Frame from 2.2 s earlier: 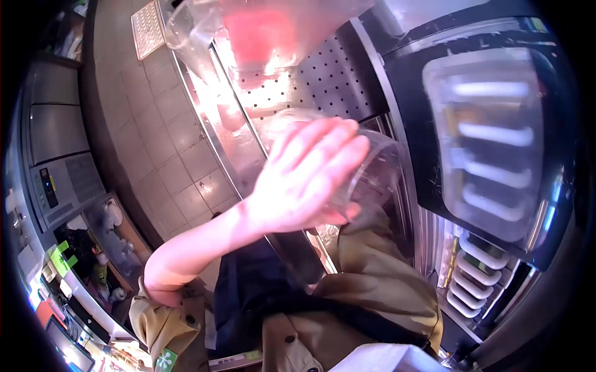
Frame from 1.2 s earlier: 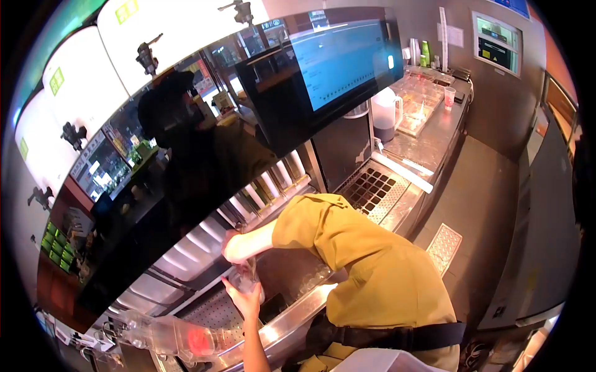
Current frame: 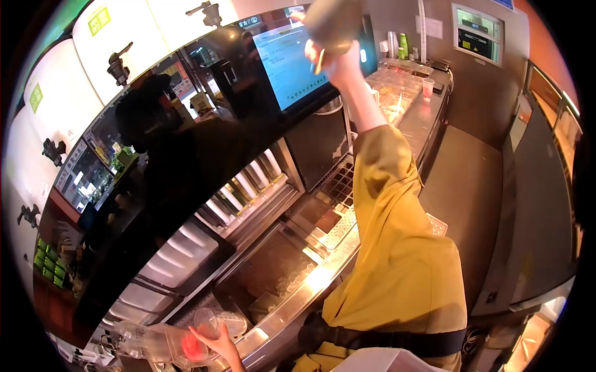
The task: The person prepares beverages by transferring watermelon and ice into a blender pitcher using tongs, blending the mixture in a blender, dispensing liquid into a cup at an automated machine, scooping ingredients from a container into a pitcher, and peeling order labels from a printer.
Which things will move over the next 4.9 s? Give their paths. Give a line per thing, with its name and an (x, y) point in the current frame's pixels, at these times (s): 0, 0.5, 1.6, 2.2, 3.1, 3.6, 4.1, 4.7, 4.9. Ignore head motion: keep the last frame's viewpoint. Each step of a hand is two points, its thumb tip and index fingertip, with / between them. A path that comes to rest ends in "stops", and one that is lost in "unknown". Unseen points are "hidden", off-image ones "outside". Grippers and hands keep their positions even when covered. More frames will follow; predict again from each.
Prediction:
clear measuring cup: (206, 326) (212, 339) (220, 346) (229, 309) (191, 356) outside outside (192, 345) (187, 345)
metal ice scoop: (332, 23) (263, 247) (293, 287) (226, 284) (252, 305) (256, 312) (241, 326) (218, 345) hidden
clear blender pitcher with watermelon: (175, 345) (175, 345) (175, 345) (175, 345) (175, 345) (175, 345) (172, 344) (185, 312) (190, 323)
left hand: (222, 327)/(190, 327) (222, 334)/(193, 340) (229, 344)/(199, 356) (236, 313)/(204, 306) (171, 353)/(164, 354) (149, 346)/(159, 356) outside (192, 345)/(173, 355) (202, 362)/(176, 363)
right hand: (330, 30)/(313, 35) (285, 231)/(288, 229) (294, 275)/(297, 273) (222, 262)/(227, 260) (251, 290)/(250, 287) (251, 306)/(249, 301) (199, 364)/(190, 358) (206, 320)/(204, 315) (211, 332)/(209, 328)

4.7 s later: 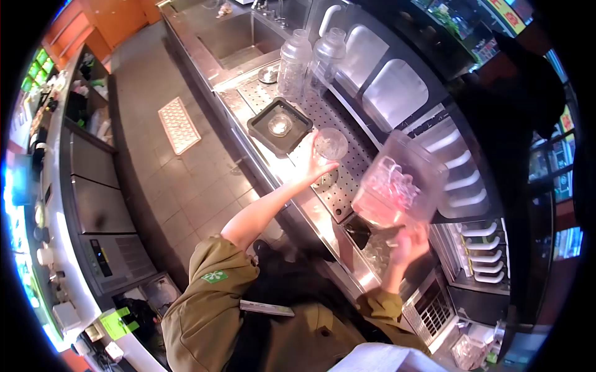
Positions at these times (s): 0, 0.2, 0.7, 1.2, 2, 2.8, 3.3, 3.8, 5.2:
clear blender pitcher with watermelon: (399, 183) (399, 209) (212, 114) (139, 39) (153, 3) outside outside outside hidden
black square blender lid: (279, 126) (279, 126) (170, 51) (129, 19) outside outside hidden hidden hidden
left hand: (336, 166)/(314, 130) (302, 169)/(295, 127) (163, 73)/(164, 61) (130, 34)/(128, 28) outside outside unknown
right hand: (401, 232)/(406, 230) (404, 266)/(411, 264) (235, 135)/(253, 118) (144, 38)/(148, 34) (155, 2)/(158, 2) outside unknown

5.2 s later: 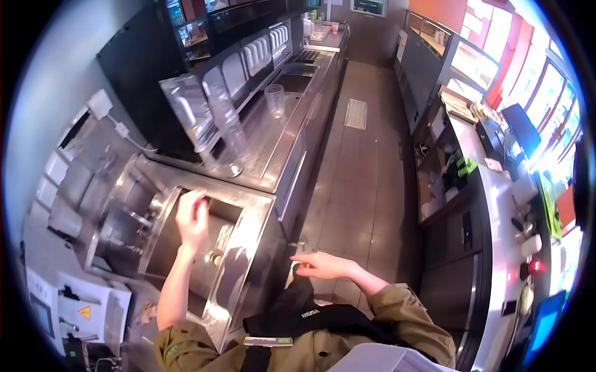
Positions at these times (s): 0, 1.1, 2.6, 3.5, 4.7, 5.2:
clear shaker cup: (228, 130) (238, 108) (328, 23) (308, 19) stops
left hand: (200, 203)/(201, 194) (240, 111)/(222, 121) (328, 29)/(316, 24) (309, 23)/(298, 21) stops
right hand: (303, 270)/(296, 257) (302, 66)/(294, 64) (329, 35)/(327, 30) (322, 0)/outside stops

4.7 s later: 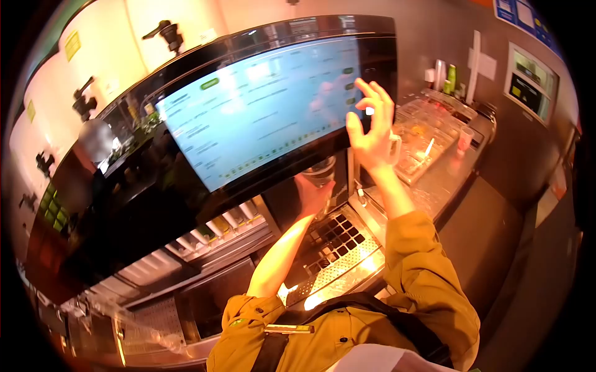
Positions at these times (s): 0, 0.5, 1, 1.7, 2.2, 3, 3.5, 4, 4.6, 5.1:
clear shaker cup: (319, 179) (321, 177) (319, 182) (319, 183) (322, 204) (321, 201) (324, 199) (326, 203) (325, 205) (328, 199)
left hand: (336, 182)/(307, 164) (332, 183)/(301, 164) (332, 182)/(301, 167) (331, 183)/(301, 167) (337, 204)/(303, 191) (338, 203)/(303, 192) (339, 202)/(303, 195) (341, 200)/(306, 197) (336, 207)/(304, 196) (342, 203)/(308, 194)
right hand: (352, 116)/(361, 110) (345, 127)/(351, 117) (365, 132)/(373, 120) (339, 278)/(342, 265) (342, 276)/(344, 264) (391, 252)/(398, 241) (392, 228)/(397, 215) (377, 238)/(384, 225) (381, 267)/(387, 256) (392, 276)/(398, 267)

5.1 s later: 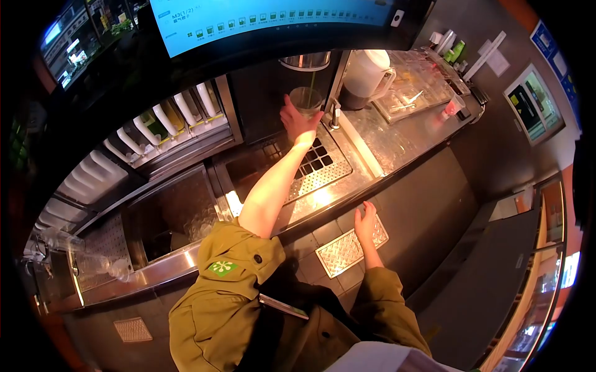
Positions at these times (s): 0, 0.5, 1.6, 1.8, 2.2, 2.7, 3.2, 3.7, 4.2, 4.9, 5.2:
clear shaker cup: (305, 108) (303, 120) stops
stainless steel fridge door: hidden hidden hidden hidden hidden (376, 173) (376, 173) (376, 173) (412, 165) (422, 215) (424, 204)
stainless steel fridge door: hidden hidden hidden hidden hidden (427, 145) (427, 145) (427, 145) (427, 145) (452, 140) (461, 140)
left hand: (322, 115)/(286, 96) (125, 239)/(116, 237) (47, 257)/(47, 260) (38, 271)/(36, 271) (81, 308)/(66, 309) (410, 253)/(420, 247) (448, 169)/(448, 165) (453, 138)/(451, 137) (461, 139)/(458, 140) (466, 198)/(462, 201) (469, 191)/(467, 193)
right hand: (357, 210)/(365, 202) (347, 251)/(351, 251) (309, 291)/(310, 293) (332, 309)/(332, 311) (343, 338)/(343, 339) (361, 343)/(360, 344) (430, 250)/(428, 251) (469, 173)/(467, 176) (468, 157)/(467, 159) (464, 128)/(462, 127) (471, 129)/(468, 129)

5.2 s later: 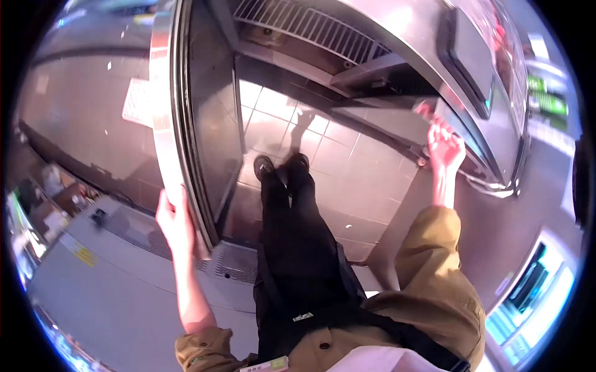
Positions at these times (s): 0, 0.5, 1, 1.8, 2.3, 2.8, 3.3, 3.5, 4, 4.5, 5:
stainless steel fridge door: (197, 126) (247, 63) (264, 21) (264, 21) (264, 21) (264, 21) hidden hidden hidden hidden hidden
stainless steel fridge door: (405, 126) (439, 213) (430, 220) (449, 213) (484, 230) (498, 138) hidden hidden hidden hidden hidden
clear rectangular food container: hidden hidden (451, 104) (446, 202) (257, 70) hidden hidden hidden hidden hidden hidden
clear rectangular container lid: hidden hidden (453, 104) (454, 201) (265, 36) hidden hidden hidden hidden hidden hidden
green piping bag: hidden hidden hidden (456, 207) (288, 53) hidden hidden hidden hidden hidden hidden
left hand: (179, 188)/(182, 188) (362, 106)/(366, 110) (438, 111)/(431, 107) (429, 216)/(429, 216) (259, 203)/(254, 190) unknown
right hand: (454, 141)/(448, 129) (428, 269)/(433, 270) (427, 283)/(434, 281) (430, 269)/(432, 268) (469, 233)/(482, 221) unknown

